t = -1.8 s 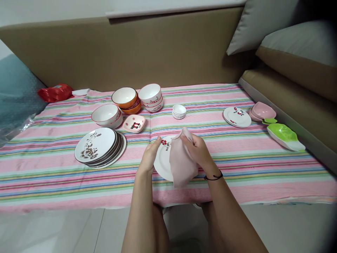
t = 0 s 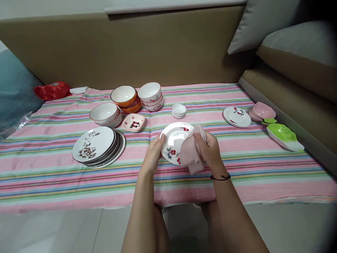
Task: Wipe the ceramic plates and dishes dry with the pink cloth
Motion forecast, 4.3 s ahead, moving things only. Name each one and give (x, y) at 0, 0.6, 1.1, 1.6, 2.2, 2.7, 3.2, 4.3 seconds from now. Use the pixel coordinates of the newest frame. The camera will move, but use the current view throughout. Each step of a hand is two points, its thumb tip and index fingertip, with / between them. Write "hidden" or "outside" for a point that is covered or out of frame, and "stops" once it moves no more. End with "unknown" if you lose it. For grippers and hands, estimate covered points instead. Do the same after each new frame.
white plate with red flowers: (179, 143) (180, 164) (165, 138) (179, 164) (171, 145) (173, 132) (171, 136) (173, 126)
pink cloth: (192, 150) (189, 163) (176, 152) (187, 165) (181, 153) (179, 152) (181, 152) (184, 148)
left hand: (166, 134)/(171, 139) (174, 141)/(174, 154) (147, 131)/(155, 135) (173, 141)/(172, 155) (153, 133)/(161, 138) (167, 136)/(165, 130) (154, 132)/(163, 134) (182, 142)/(177, 131)
right hand: (196, 133)/(204, 143) (185, 140)/(195, 146) (180, 137)/(184, 144) (183, 143)/(193, 149) (186, 134)/(190, 144) (179, 139)/(182, 140) (188, 133)/(195, 145) (177, 138)/(183, 136)

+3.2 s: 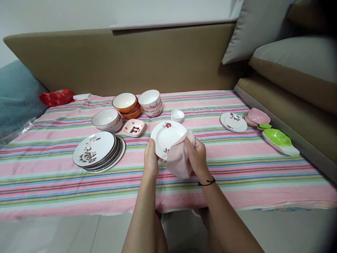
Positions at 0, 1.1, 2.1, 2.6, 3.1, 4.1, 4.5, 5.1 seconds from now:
white plate with red flowers: (169, 141) (171, 131) (173, 129) (170, 134) (169, 133) (171, 178) (177, 190) (173, 151)
pink cloth: (180, 156) (182, 152) (181, 153) (179, 157) (178, 155) (187, 173) (190, 174) (185, 158)
left hand: (153, 137)/(161, 139) (180, 146)/(175, 136) (172, 145)/(172, 135) (173, 146)/(171, 138) (164, 139)/(167, 137) unknown
right hand: (185, 138)/(193, 149) (175, 142)/(181, 141) (176, 141)/(181, 138) (182, 139)/(185, 144) (179, 140)/(182, 142) (176, 156)/(180, 163) (174, 159)/(178, 165) (183, 139)/(183, 143)

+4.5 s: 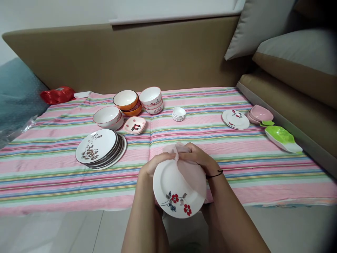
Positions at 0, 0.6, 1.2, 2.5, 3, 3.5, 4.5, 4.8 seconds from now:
white plate with red flowers: (179, 186) (175, 148) (169, 132) (177, 155) (178, 148) (179, 170) (176, 150) (168, 146)
pink cloth: (192, 171) (187, 154) (182, 152) (189, 159) (187, 154) (188, 165) (181, 160) (175, 157)
left hand: (174, 153)/(175, 156) (160, 137)/(165, 138) (166, 136)/(168, 135) (161, 134)/(174, 139) (165, 135)/(169, 136) (173, 142)/(177, 149) (163, 136)/(169, 137) (151, 135)/(157, 136)
right hand: (176, 155)/(179, 161) (185, 136)/(185, 140) (183, 136)/(182, 138) (185, 136)/(188, 142) (189, 134)/(193, 142) (177, 146)/(178, 148) (173, 142)/(175, 128) (160, 155)/(158, 140)

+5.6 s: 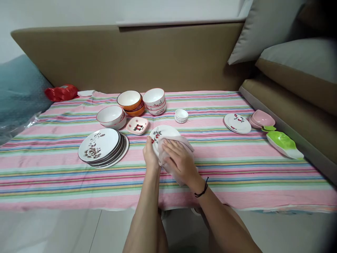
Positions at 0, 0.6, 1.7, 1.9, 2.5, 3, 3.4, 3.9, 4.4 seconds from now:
white plate with red flowers: (166, 143) (171, 145) (169, 142) (174, 145) (153, 140) (171, 144) stops
pink cloth: (174, 154) (174, 150) (173, 151) (179, 147) (174, 153) (179, 150) (176, 148) stops
left hand: (150, 136)/(158, 136) (155, 137)/(166, 133) (149, 137)/(162, 136) (157, 137)/(168, 132) (131, 141)/(146, 132) (155, 138)/(163, 135) (154, 138)/(163, 132) (155, 137)/(165, 133) (153, 137)/(162, 133)
right hand: (165, 157)/(161, 145) (164, 156)/(160, 139) (160, 162)/(154, 146) (165, 153)/(165, 135) (158, 165)/(154, 154) (158, 161)/(161, 138) (168, 152)/(161, 137) (167, 152)/(163, 137) (165, 152)/(160, 138)

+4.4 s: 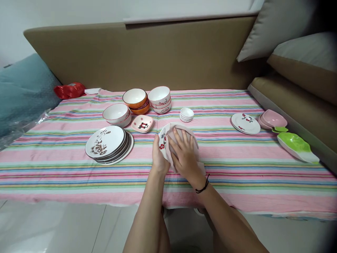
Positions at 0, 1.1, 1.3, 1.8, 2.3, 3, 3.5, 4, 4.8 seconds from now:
white plate with red flowers: (176, 143) (181, 146) (174, 143) (165, 138) (180, 145) (176, 141) (184, 146) (186, 146) (189, 149)
pink cloth: (183, 146) (185, 148) (182, 149) (183, 149) (185, 148) (184, 150) (185, 150) (187, 153) (188, 155)
left hand: (159, 135)/(168, 130) (163, 136)/(173, 131) (157, 136)/(168, 133) (146, 135)/(159, 127) (162, 136)/(173, 131) (158, 134)/(172, 133) (168, 136)/(178, 135) (172, 137)/(183, 137) (177, 136)/(188, 138)
right hand: (170, 150)/(166, 136) (171, 151)/(170, 133) (168, 155)/(161, 142) (174, 152)/(167, 143) (169, 154)/(169, 137) (173, 152)/(164, 147) (182, 144)/(178, 136) (189, 144)/(180, 141) (187, 145)/(183, 146)

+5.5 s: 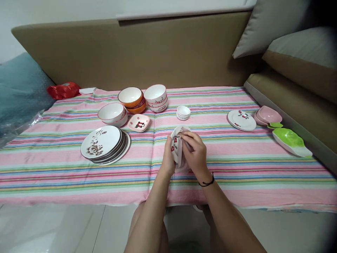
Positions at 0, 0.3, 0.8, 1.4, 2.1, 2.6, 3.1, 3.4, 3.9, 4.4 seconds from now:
white plate with red flowers: (183, 146) (172, 140) (163, 138) (176, 143) (162, 139) (175, 141) (167, 141) (172, 142) (182, 138) (180, 140)
pink cloth: (184, 149) (180, 146) (178, 147) (181, 143) (178, 151) (183, 145) (179, 151) (179, 149) (188, 155) (188, 154)
left hand: (170, 135)/(180, 134) (155, 134)/(166, 130) (145, 136)/(156, 128) (159, 135)/(170, 130) (144, 136)/(159, 131) (157, 133)/(172, 128) (152, 133)/(166, 130) (158, 133)/(171, 131) (170, 135)/(169, 138) (161, 133)/(172, 129)
right hand: (185, 140)/(178, 135) (168, 150)/(160, 141) (169, 150)/(165, 142) (163, 153)/(167, 132) (162, 160)/(156, 148) (171, 148)/(172, 131) (174, 154)/(165, 139) (174, 154)/(165, 138) (192, 134)/(192, 134) (199, 132)/(194, 126)

